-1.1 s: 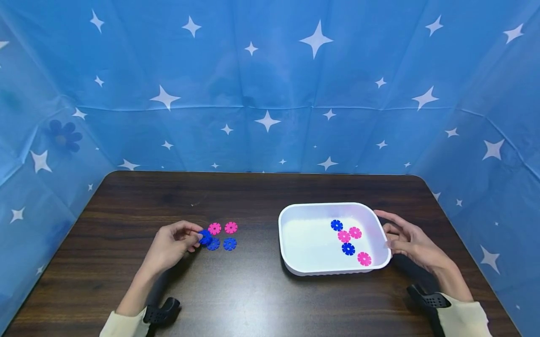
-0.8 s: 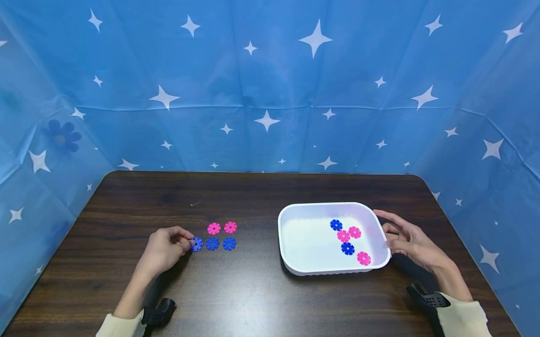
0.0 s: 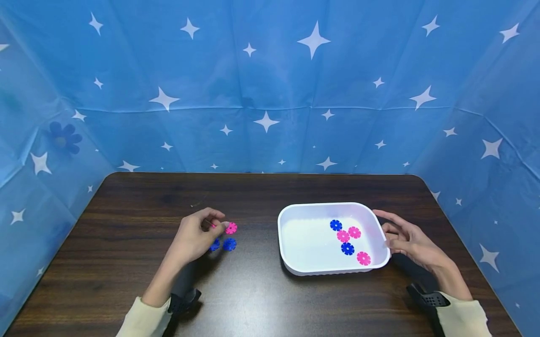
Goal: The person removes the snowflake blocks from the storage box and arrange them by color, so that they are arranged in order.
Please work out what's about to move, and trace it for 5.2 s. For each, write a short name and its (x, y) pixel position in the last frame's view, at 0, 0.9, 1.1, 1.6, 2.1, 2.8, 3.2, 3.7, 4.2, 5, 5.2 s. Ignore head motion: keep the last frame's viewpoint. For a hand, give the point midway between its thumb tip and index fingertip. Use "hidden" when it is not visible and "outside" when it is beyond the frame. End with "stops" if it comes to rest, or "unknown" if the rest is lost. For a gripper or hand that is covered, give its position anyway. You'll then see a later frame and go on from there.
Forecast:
blue snowflake block: (348, 248) (348, 248) (348, 248) (348, 248) (347, 249) (341, 253) (339, 253) (331, 245) (302, 228) (233, 223) (218, 226)
left hand: (223, 217) (299, 214) (315, 221) (333, 239) (336, 245) (330, 246) (327, 242) (317, 235) (291, 221) (228, 218) (212, 221)

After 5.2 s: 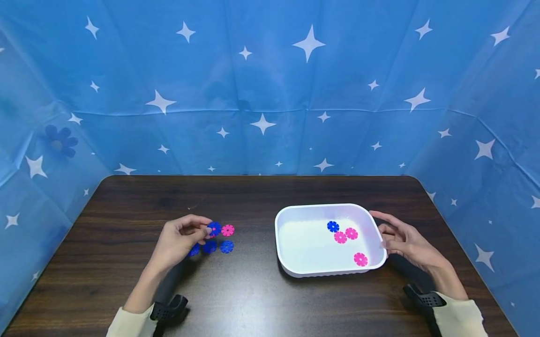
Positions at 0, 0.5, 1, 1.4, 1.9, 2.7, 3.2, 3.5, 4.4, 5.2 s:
blue snowflake block: (214, 228) (184, 243) (175, 250) stops
left hand: (209, 223) (181, 233) (171, 242) (179, 232) (205, 217) (272, 216) (309, 224) (330, 231) (351, 251) (346, 254)

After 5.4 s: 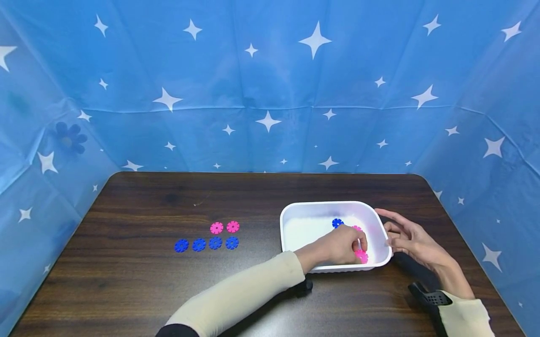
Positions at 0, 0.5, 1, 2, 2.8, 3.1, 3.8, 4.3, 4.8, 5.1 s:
pink snowflake block: (361, 256) (360, 257) (349, 243) (290, 222) (233, 218) (213, 219) (201, 229) stops
left hand: (349, 250) (347, 244) (335, 234) (280, 216) (228, 211) (208, 212) (197, 220) (206, 212) (234, 204) (252, 204)

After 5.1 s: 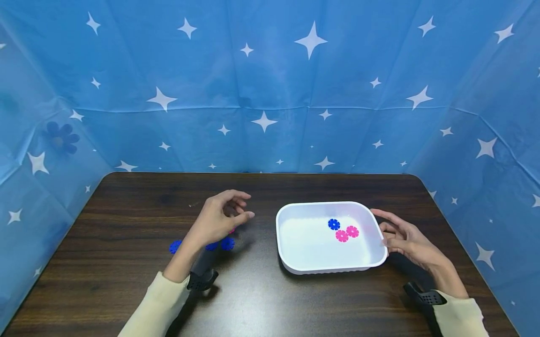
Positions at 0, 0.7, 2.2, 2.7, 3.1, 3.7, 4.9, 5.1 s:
pink snowflake block: (342, 236) (342, 236) (340, 242) (337, 246) (337, 247) (344, 247) (324, 230) (311, 226)
left hand: (247, 204) (297, 214) (330, 241) (326, 241) (327, 242) (328, 239) (310, 224) (297, 219)

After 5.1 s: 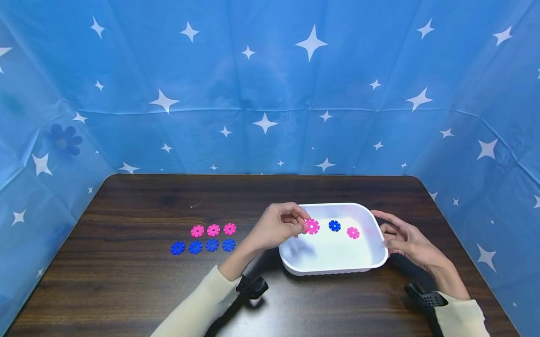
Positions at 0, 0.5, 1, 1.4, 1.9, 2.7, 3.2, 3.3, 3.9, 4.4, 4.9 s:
pink snowflake block: (311, 227) (273, 216) (234, 213) (205, 217) (182, 225) (180, 230) stops
left hand: (298, 221) (264, 211) (227, 209) (199, 210) (179, 218) (176, 223) (204, 211) (213, 209) (254, 204) (294, 214) (320, 224)

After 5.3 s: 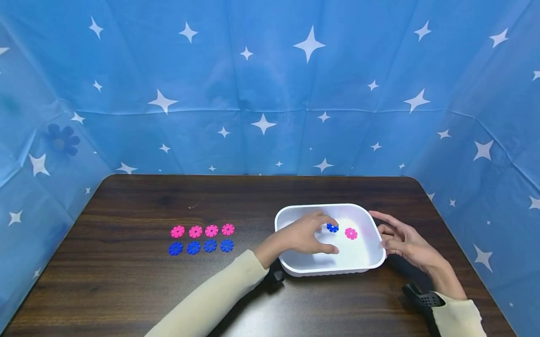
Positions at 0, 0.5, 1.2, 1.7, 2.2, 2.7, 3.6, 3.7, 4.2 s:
blue snowflake block: (332, 227) (331, 232) (329, 242) (329, 245) (331, 245) (330, 237) (296, 227) (289, 227) (247, 224)
left hand: (327, 233) (327, 235) (318, 238) (318, 239) (320, 237) (320, 229) (287, 220) (281, 219) (241, 217)

